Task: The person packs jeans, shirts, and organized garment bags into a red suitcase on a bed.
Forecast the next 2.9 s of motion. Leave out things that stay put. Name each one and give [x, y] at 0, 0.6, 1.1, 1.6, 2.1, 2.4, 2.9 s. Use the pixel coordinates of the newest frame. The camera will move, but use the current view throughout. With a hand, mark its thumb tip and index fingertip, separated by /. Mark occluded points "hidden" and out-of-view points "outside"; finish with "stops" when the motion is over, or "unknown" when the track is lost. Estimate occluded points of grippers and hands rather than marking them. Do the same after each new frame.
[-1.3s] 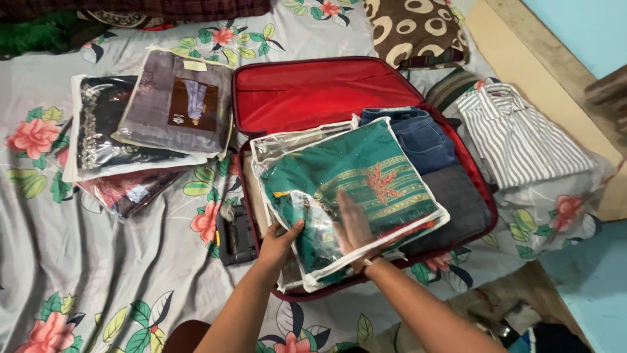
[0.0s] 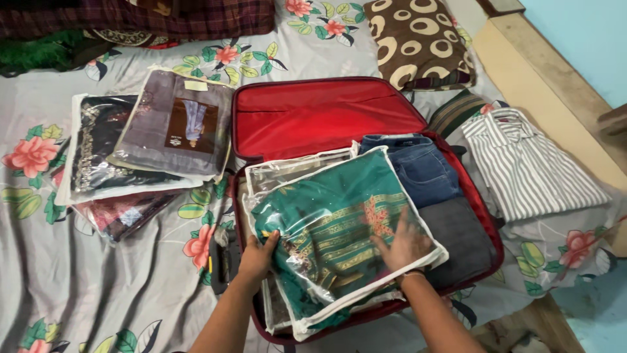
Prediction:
clear garment bag with teal embroidered outfit: [343, 234] [346, 234] [352, 239] [357, 242] [355, 247] [350, 249] [349, 236]
left hand: [277, 233]/[265, 242] [277, 233]/[271, 234] [279, 234]/[290, 248] [283, 232]/[296, 239] [278, 234]/[295, 243] [274, 233]/[268, 243] [324, 281]/[269, 256]
right hand: [373, 239]/[408, 208] [319, 262]/[305, 241] [321, 259]/[317, 236] [302, 274]/[297, 236] [306, 281]/[308, 265] [327, 318]/[327, 273] [316, 305]/[322, 270]

